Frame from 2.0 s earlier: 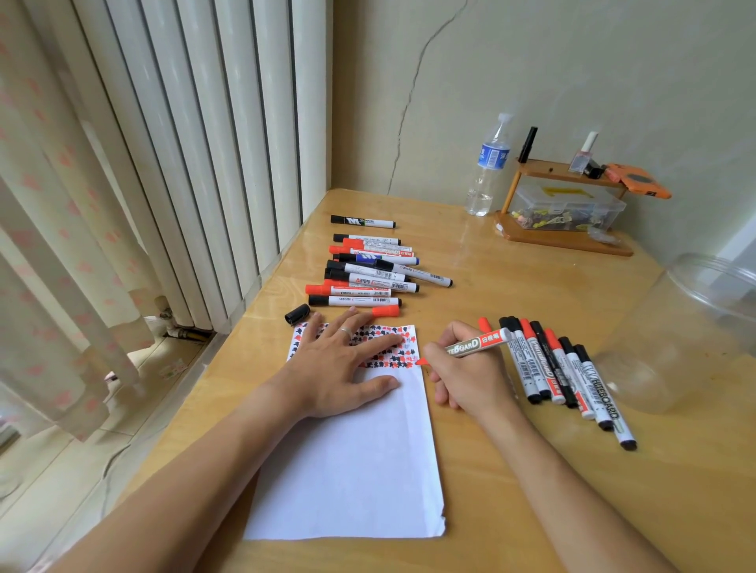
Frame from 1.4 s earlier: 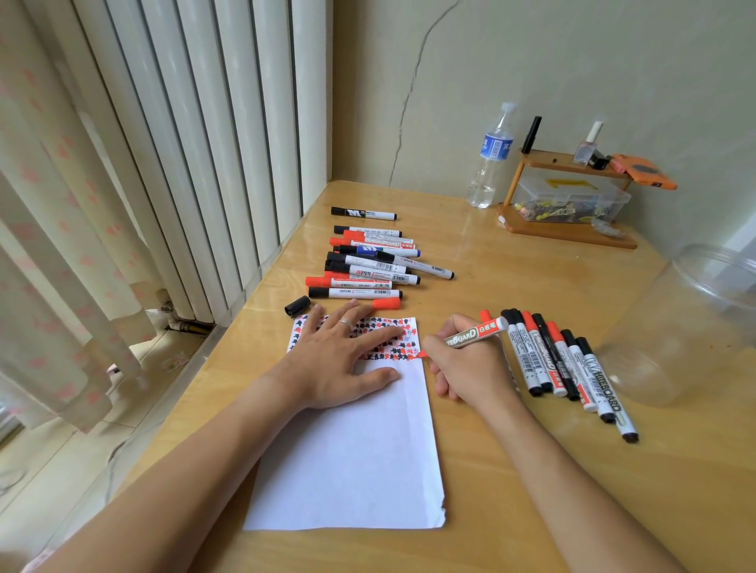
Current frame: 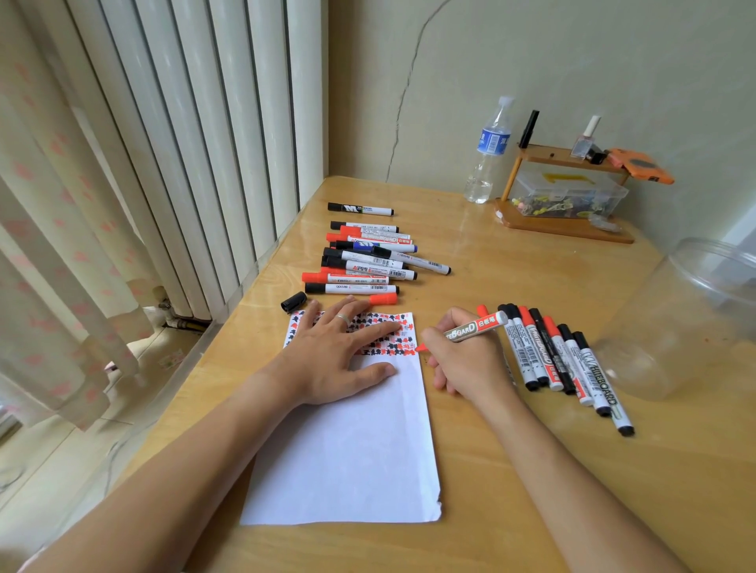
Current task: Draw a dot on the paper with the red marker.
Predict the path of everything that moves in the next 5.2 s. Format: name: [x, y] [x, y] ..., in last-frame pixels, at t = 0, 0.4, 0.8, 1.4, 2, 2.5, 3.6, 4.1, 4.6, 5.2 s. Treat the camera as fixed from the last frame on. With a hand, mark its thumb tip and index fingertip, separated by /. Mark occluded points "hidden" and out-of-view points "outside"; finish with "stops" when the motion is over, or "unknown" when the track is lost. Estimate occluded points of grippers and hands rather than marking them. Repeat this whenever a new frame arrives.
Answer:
red marker with white barrel: [465, 331] [461, 331] [454, 340] [453, 335] [459, 336] [437, 347] [417, 350] [406, 351] [407, 352] [471, 338]
red marker cap: [383, 299] [383, 299] [383, 299] [385, 297] [369, 318] [385, 335] [378, 343] [375, 342] [377, 344] [462, 316]
left hand: [390, 362]/[398, 319] [390, 362]/[398, 319] [391, 358]/[398, 319] [371, 297]/[372, 293] [357, 316]/[370, 310] [376, 335]/[387, 329] [372, 341]/[382, 333] [365, 341]/[382, 329] [366, 341]/[383, 332] [364, 338]/[368, 333]
right hand: [427, 335]/[437, 342] [420, 340]/[433, 347] [408, 323]/[422, 325] [409, 326]/[421, 327] [411, 329]/[418, 322] [395, 347]/[399, 334] [403, 356]/[414, 346] [400, 348]/[409, 346] [397, 349]/[412, 354] [466, 339]/[462, 323]

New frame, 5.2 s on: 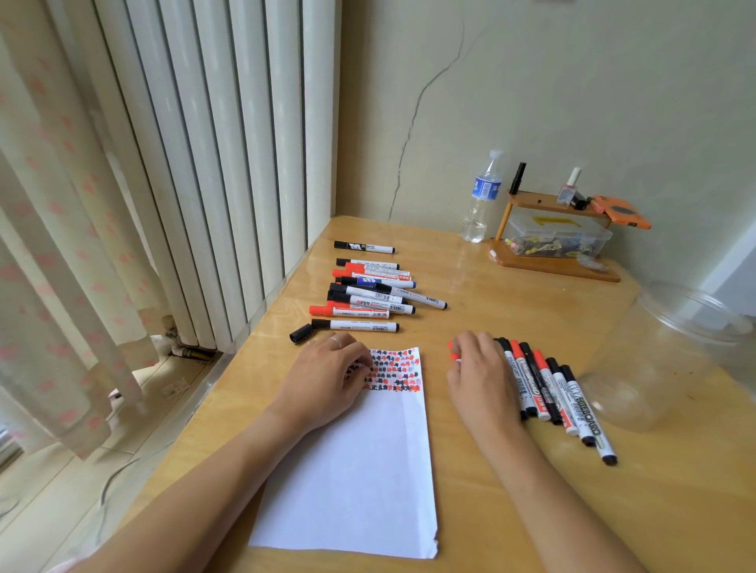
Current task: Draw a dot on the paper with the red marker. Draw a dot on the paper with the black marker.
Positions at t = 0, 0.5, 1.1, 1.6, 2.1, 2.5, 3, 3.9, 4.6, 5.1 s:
black marker with white barrel: [358, 325] [358, 325] [358, 325] [358, 325] [358, 325] [358, 325] [358, 325] [355, 326] [388, 369] [387, 373]
white paper with red and black dots: [353, 443] [353, 443] [377, 438] [424, 443] [424, 444] [404, 438] [394, 431] stops
left hand: [365, 367]/[370, 363] [369, 383]/[374, 362] [341, 360]/[343, 350] [354, 364]/[361, 343] [379, 393]/[387, 359] [363, 387]/[371, 365] [359, 382]/[363, 362] [355, 376]/[359, 358] [373, 368]/[367, 377] [377, 376]/[364, 384]
right hand: [460, 371]/[456, 355] [479, 362]/[472, 350] [391, 402]/[393, 356] [424, 369]/[422, 355] [482, 375]/[464, 351] [486, 366]/[472, 346] [487, 368]/[478, 346] [373, 334]/[376, 325] [396, 371]/[397, 368] [379, 385]/[383, 383]

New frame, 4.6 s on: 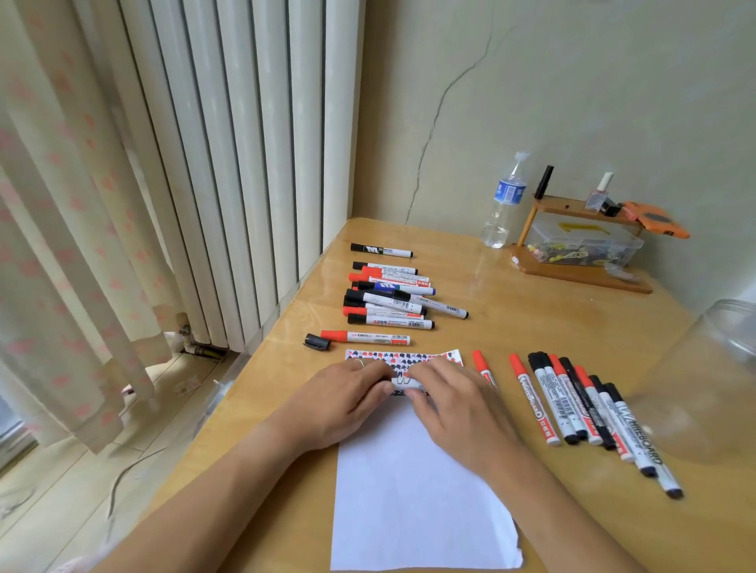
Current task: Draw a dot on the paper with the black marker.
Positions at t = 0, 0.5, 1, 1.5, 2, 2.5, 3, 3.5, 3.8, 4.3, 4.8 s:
black marker with white barrel: [408, 383] [407, 387] [418, 380] [429, 372] [469, 366] [419, 393] [405, 401] [436, 394] [469, 384] [436, 384] [430, 387]
white paper with red and black dots: [416, 451] [416, 451] [416, 451] [416, 451] [416, 451] [416, 451] [414, 449] [447, 449] stops
left hand: [392, 381]/[384, 389] [397, 390]/[381, 397] [400, 395]/[380, 403] [384, 381]/[380, 376] [382, 386]/[400, 368] [391, 395]/[401, 366] [368, 379]/[387, 373] [369, 372]/[391, 357] [375, 379]/[390, 359] [374, 376]/[390, 362] [380, 379]/[390, 361]
right hand: [416, 385]/[417, 381] [398, 400]/[402, 397] [390, 400]/[410, 405] [433, 376]/[425, 370] [476, 359]/[456, 328] [425, 395]/[423, 363] [385, 433]/[402, 364] [422, 424]/[431, 365] [427, 354]/[418, 368] [396, 388]/[403, 390] [390, 391]/[403, 397]

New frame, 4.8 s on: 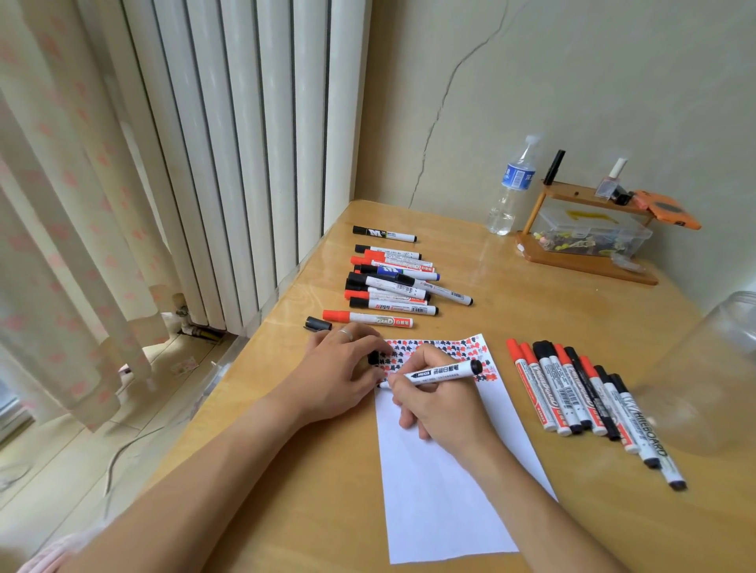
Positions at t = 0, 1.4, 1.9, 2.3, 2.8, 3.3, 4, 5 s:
left hand: [382, 364]/[393, 346] [382, 363]/[393, 346] [382, 363]/[392, 348] [359, 355]/[392, 347] [357, 358]/[390, 349] [375, 361]/[392, 352] [383, 356]/[390, 349] [383, 366]/[380, 365]
right hand: [394, 377]/[407, 382] [395, 373]/[407, 382] [397, 376]/[409, 383] [396, 378]/[407, 385] [402, 367]/[412, 374] [406, 360]/[415, 365] [420, 356]/[430, 359] [408, 382]/[423, 376]

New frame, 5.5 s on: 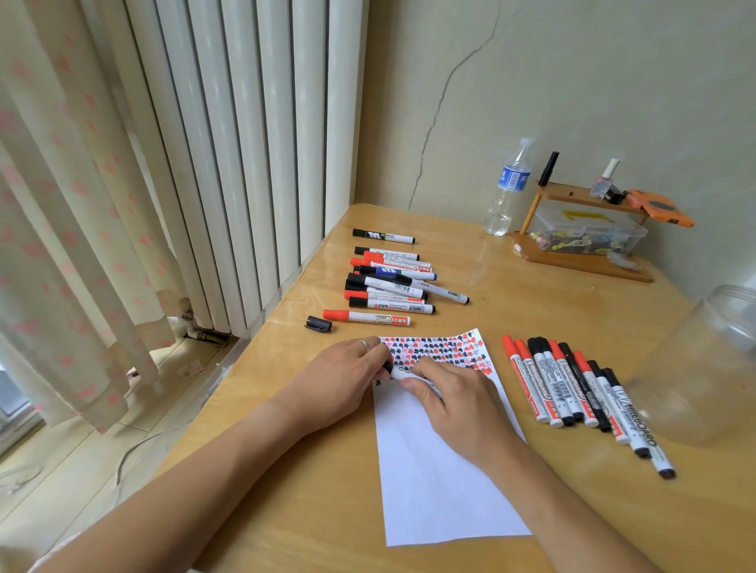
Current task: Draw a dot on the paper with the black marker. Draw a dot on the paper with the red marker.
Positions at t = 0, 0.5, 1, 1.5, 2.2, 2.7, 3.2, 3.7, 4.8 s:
black marker with white barrel: [409, 376] [435, 356] [551, 357] hidden hidden hidden hidden hidden hidden
black marker cap: [387, 366] [415, 336] [541, 334] hidden hidden hidden hidden hidden hidden
red marker with white barrel: [370, 318] [370, 318] [370, 318] [370, 318] [373, 319] [407, 352] [403, 368] [403, 371] [422, 367]
red marker cap: [335, 314] [335, 314] [335, 314] [335, 314] [345, 324] [389, 349] [390, 359] hidden [381, 319]
white paper with red and black dots: [445, 425] [445, 425] [435, 419] [435, 420] [423, 416] stops
left hand: [376, 367]/[376, 369] [387, 361]/[388, 320] [369, 359]/[381, 340] [324, 333]/[323, 299] [345, 319]/[349, 314] [389, 345]/[392, 345] [392, 353]/[378, 367] [397, 351]/[384, 368] [386, 317]/[381, 307]
right hand: [409, 376]/[420, 384] [438, 356]/[439, 347] [546, 359]/[561, 356] [464, 349]/[462, 339] [395, 380]/[387, 356] [410, 365]/[412, 351] [394, 372]/[400, 372] [392, 372]/[399, 374] [406, 361]/[417, 356]

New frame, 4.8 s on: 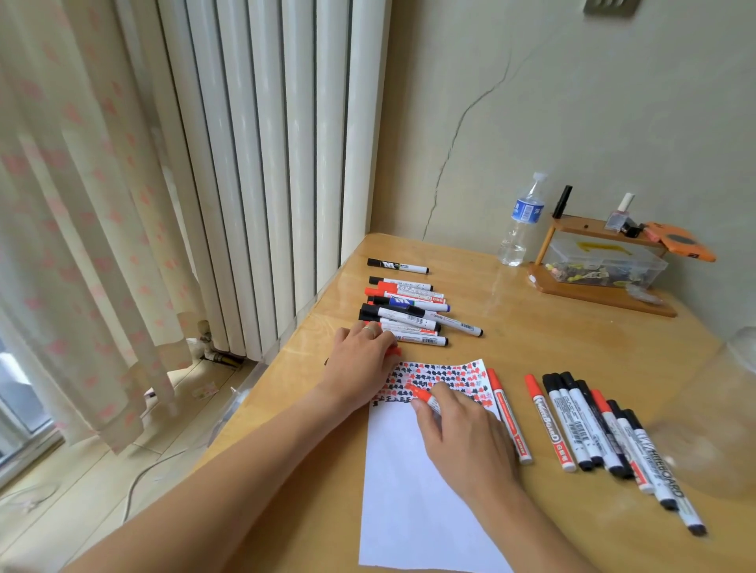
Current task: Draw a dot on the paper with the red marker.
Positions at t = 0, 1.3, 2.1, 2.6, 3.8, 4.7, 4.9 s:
red marker with white barrel: [433, 403] [464, 390] [440, 403] [439, 403] [443, 401] [464, 396] [462, 398]
left hand: [398, 349]/[394, 338] [397, 445]/[392, 376] [395, 446]/[400, 382] [395, 445]/[399, 381] [395, 444]/[398, 382] [386, 402]/[395, 378] [381, 365]/[395, 344]
right hand: [417, 396]/[429, 391] [427, 384]/[425, 381] [402, 405]/[413, 413] [401, 404]/[411, 414] [404, 403]/[415, 412] [425, 391]/[440, 402] [423, 393]/[437, 403]

